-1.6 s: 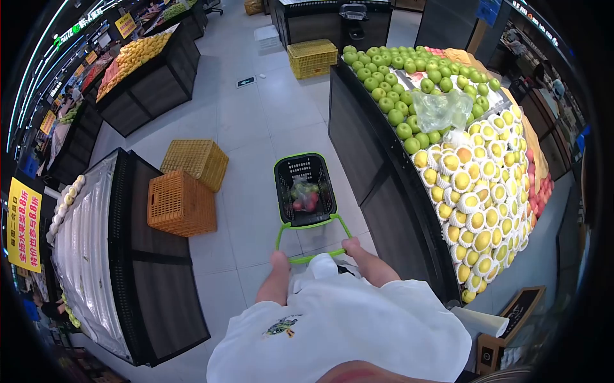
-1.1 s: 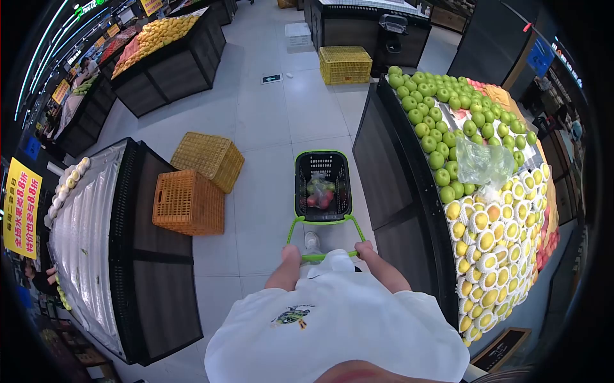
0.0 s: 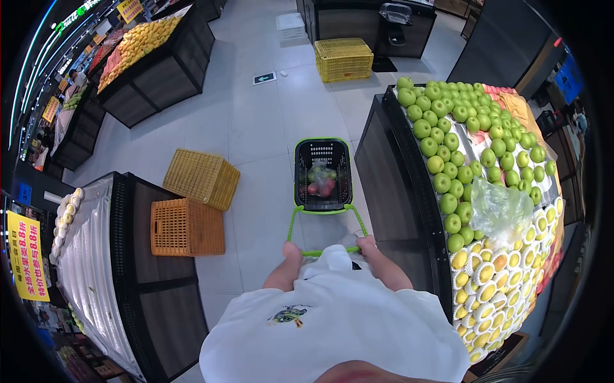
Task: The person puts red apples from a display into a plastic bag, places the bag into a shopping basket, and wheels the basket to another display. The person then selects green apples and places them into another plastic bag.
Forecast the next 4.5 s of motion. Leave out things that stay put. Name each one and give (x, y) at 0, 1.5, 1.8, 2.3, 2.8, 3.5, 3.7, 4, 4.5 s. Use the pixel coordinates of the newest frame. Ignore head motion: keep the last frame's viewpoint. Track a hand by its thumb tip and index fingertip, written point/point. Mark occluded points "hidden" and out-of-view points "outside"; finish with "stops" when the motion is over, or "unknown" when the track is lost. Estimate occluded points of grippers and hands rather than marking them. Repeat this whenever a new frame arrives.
black shopping basket with green handle: (322, 174) (339, 130) (337, 127) (339, 122) (336, 118) (331, 148) stops
left hand: (287, 243)/(292, 245) (311, 169)/(310, 171) (305, 171)/(305, 172) (314, 160)/(310, 162) (311, 155)/(306, 156) (309, 153)/(306, 152) (310, 153)/(308, 152) (311, 153)/(307, 150) (315, 150)/(307, 151)
right hand: (358, 240)/(363, 239) (380, 160)/(384, 163) (377, 147)/(380, 148) (380, 142)/(380, 142) (381, 127)/(372, 126) (356, 136)/(358, 128) (359, 138)/(358, 132) (354, 140)/(358, 135) (353, 143)/(359, 141)

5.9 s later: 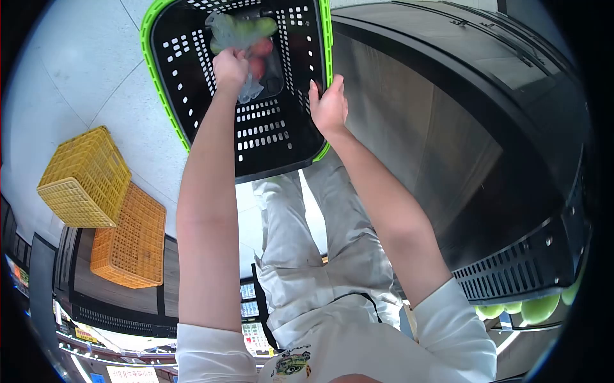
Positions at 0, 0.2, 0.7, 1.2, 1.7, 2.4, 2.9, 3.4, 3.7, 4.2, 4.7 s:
black shopping basket with green handle: (248, 86) (246, 85) (261, 88) stops
clear plastic bag for green apples: (240, 34) (241, 34) (275, 300) outside outside (466, 349) (470, 330) (473, 322) (468, 334) (470, 328) (469, 349)
left hand: (242, 52)/(238, 55) (237, 53)/(235, 56) (270, 299)/(271, 298) outside outside (445, 350)/(460, 344) (456, 322)/(463, 312) (461, 319)/(464, 311) (472, 335)/(469, 329) (478, 328)/(478, 325) (476, 352)/(479, 348)
right hand: (313, 84)/(332, 79) (319, 99)/(343, 85) (307, 217)/(335, 164) outside outside/(445, 381) (463, 345)/(469, 339) (467, 326)/(471, 322) (466, 332)/(474, 323) (456, 334)/(468, 330) (452, 328)/(456, 327) (454, 345)/(460, 339)

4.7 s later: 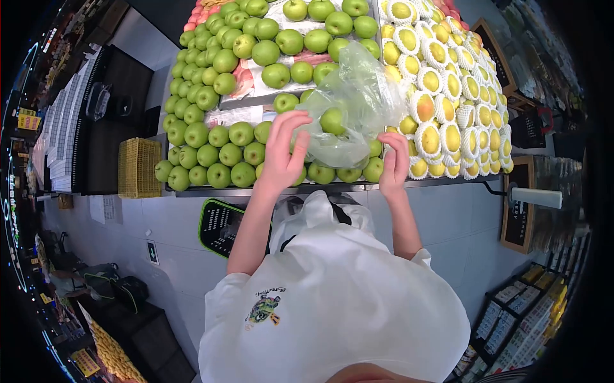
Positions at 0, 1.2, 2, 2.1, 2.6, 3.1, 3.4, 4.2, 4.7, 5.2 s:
clear plastic bag for green apples: (338, 134) (319, 131) (316, 117) (310, 119) (283, 135) (283, 135) (283, 135) (283, 135) (306, 134) (300, 153)
green apple: (333, 121) (329, 116) (305, 131) (301, 131) (259, 152) (244, 150) (244, 105) (262, 108) stops
left hand: (305, 131)/(305, 120) (313, 153)/(305, 129) (303, 151)/(292, 124) (296, 151)/(286, 125) (266, 178)/(252, 137) (256, 162)/(243, 124) (257, 117)/(241, 92) (271, 117)/(258, 95) (269, 116)/(255, 97) (276, 145)/(277, 139)
right hand: (381, 154)/(378, 137) (321, 132)/(326, 108) (329, 122)/(305, 118) (327, 124)/(300, 121) (265, 156)/(272, 135) (242, 163)/(239, 133) (259, 148)/(265, 119) (331, 131)/(329, 122) (316, 136)/(316, 124) (296, 163)/(298, 132)

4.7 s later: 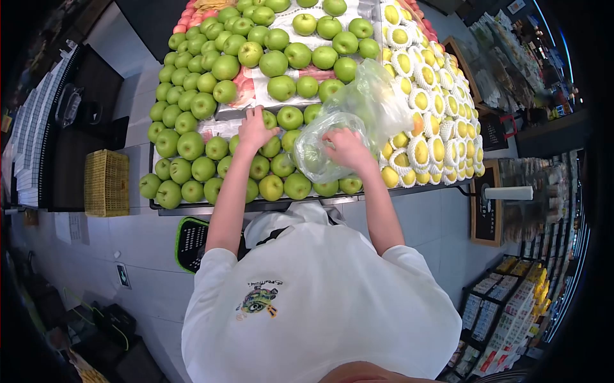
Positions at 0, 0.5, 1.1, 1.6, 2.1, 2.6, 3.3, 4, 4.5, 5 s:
clear plastic bag for green apples: (329, 147) (323, 165) (322, 174) (324, 179) (322, 174) (325, 171) (322, 168) (317, 165) stops
green apple: hidden hidden hidden hidden hidden hidden (313, 169) (337, 194) (272, 160) (226, 117)
left hand: (273, 129)/(260, 108) (291, 158)/(289, 151) (287, 159)/(287, 160) (285, 154)/(284, 155) (280, 151)/(280, 152) (281, 150)/(282, 150) (279, 141)/(279, 142) (279, 139)/(276, 137) (305, 175)/(276, 145) (239, 117)/(221, 109)
right hand: (329, 150)/(327, 138) (310, 175)/(309, 145) (306, 186)/(312, 166) (307, 183)/(301, 152) (309, 178)/(307, 149) (315, 177)/(308, 153) (323, 180)/(322, 147) (371, 154)/(326, 170) (309, 146)/(290, 143) (307, 174)/(295, 157)

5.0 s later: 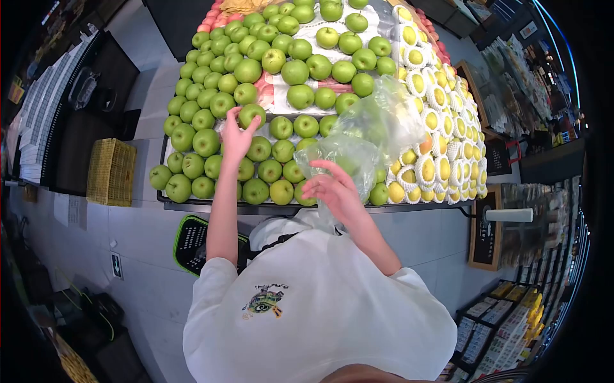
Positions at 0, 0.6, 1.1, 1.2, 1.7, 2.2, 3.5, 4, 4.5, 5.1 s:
clear plastic bag for green apples: (341, 168) (341, 168) (341, 168) (341, 168) (340, 170) (336, 174) (354, 172) (360, 169) stops
green apple: hidden hidden hidden hidden hidden (339, 167) (368, 185) (309, 167) (291, 152) (275, 97)
left hand: (260, 119)/(242, 110) (259, 121)/(246, 110) (269, 122)/(256, 112) (292, 133)/(282, 125) (307, 150)/(304, 143) (299, 148)/(295, 145) (323, 176)/(320, 149) (324, 190)/(302, 149) (291, 153)/(280, 137) (280, 96)/(259, 91)
right hand: (323, 178)/(312, 161) (388, 182)/(378, 166) (377, 173)/(370, 166) (372, 176)/(367, 169) (342, 172)/(346, 159) (333, 181)/(340, 152) (398, 172)/(355, 165) (327, 165)/(316, 163) (298, 173)/(306, 138) (307, 187)/(312, 152)

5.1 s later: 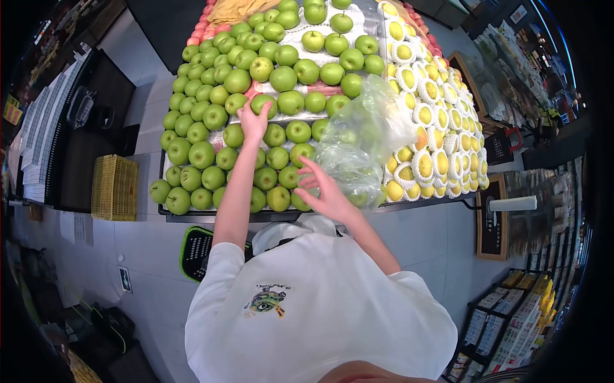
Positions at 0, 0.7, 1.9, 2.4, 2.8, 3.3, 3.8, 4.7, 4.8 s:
left hand: (270, 103)/(250, 100) (266, 102)/(250, 97) (261, 102)/(246, 105) (263, 105)/(250, 104) (259, 110)/(246, 109) (292, 144)/(288, 140) (315, 176)/(305, 160) (378, 186)/(378, 182) (361, 186)/(361, 181)
right hand: (299, 193)/(302, 158) (299, 191)/(300, 161) (307, 194)/(307, 169) (306, 197)/(305, 172) (329, 196)/(322, 183) (361, 181)/(355, 167) (395, 174)/(392, 159) (383, 186)/(389, 171) (385, 186)/(392, 172)

